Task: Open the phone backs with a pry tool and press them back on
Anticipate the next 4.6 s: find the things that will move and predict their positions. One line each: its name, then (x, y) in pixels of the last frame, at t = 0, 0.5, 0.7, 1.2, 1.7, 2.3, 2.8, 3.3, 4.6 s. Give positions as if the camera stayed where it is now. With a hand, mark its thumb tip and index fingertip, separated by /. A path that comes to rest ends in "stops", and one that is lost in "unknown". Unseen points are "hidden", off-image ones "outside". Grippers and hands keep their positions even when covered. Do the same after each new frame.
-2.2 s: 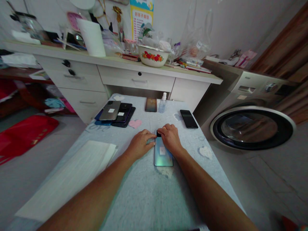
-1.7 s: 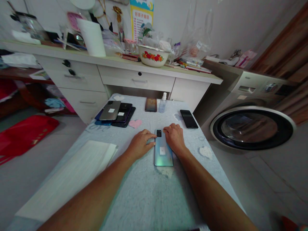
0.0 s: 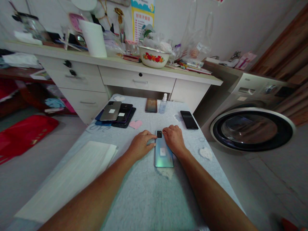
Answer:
small white wipe: (164, 131) (158, 132) (159, 131) (162, 129) (168, 131) (169, 142) (169, 136) (170, 149) (166, 147)
right hand: (164, 132)/(163, 132) (160, 132)/(158, 132) (159, 131)/(158, 132) (163, 130)/(162, 131) (169, 131)/(167, 132) (170, 142)/(168, 144) (170, 136)/(168, 137) (173, 149)/(170, 151) (168, 147)/(166, 150)

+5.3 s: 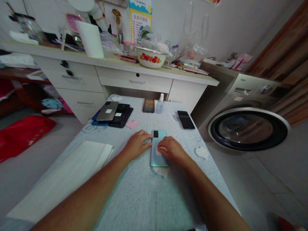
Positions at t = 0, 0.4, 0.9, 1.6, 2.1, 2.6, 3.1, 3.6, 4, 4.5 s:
small white wipe: (158, 149) (155, 144) (151, 153) (152, 167) (157, 158) (152, 160) (152, 166) (152, 166) (153, 166) (163, 165)
right hand: (160, 149)/(158, 150) (155, 144)/(153, 145) (153, 153)/(150, 155) (156, 166)/(156, 172) (158, 156)/(157, 160) (153, 157)/(153, 161) (156, 166)/(157, 170) (157, 166)/(157, 168) (156, 166)/(156, 166) (165, 166)/(165, 166)

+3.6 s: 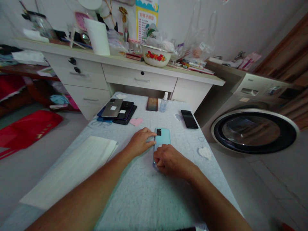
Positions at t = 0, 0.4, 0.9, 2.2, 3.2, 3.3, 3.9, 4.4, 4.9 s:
small white wipe: (155, 164) (155, 164) (165, 163) (170, 146) (162, 153) (162, 151) (164, 143) (160, 148) (164, 141)
right hand: (160, 164)/(159, 165) (158, 163)/(159, 163) (168, 164)/(168, 164) (171, 147)/(170, 149) (164, 154)/(162, 155) (163, 151)/(161, 152) (165, 145)/(162, 145) (161, 149)/(158, 150) (165, 141)/(163, 141)

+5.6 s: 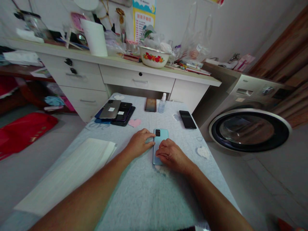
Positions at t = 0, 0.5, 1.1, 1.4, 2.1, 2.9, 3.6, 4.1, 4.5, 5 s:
small white wipe: (157, 155) (161, 144) (163, 142) (160, 145) (167, 140) (160, 148) (167, 139) (163, 145) (163, 142) (161, 145)
right hand: (158, 156)/(156, 159) (161, 144)/(160, 144) (164, 143)/(161, 143) (162, 145)/(159, 146) (169, 140)/(166, 141) (162, 147)/(159, 149) (169, 139)/(166, 139) (164, 145)/(162, 147) (164, 142)/(162, 144) (162, 145)/(161, 147)

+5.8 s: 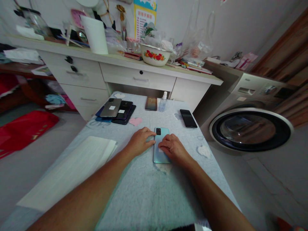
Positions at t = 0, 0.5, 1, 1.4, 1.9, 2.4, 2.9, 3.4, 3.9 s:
small white wipe: (159, 147) (166, 136) (166, 141) (162, 149) (161, 140) (159, 143) (167, 137) (167, 145) (166, 159)
right hand: (160, 148)/(157, 148) (167, 137)/(164, 136) (169, 141)/(165, 142) (165, 149)/(160, 151) (163, 141)/(159, 141) (161, 144)/(157, 144) (169, 138)/(165, 138) (171, 145)/(167, 147) (169, 156)/(167, 164)

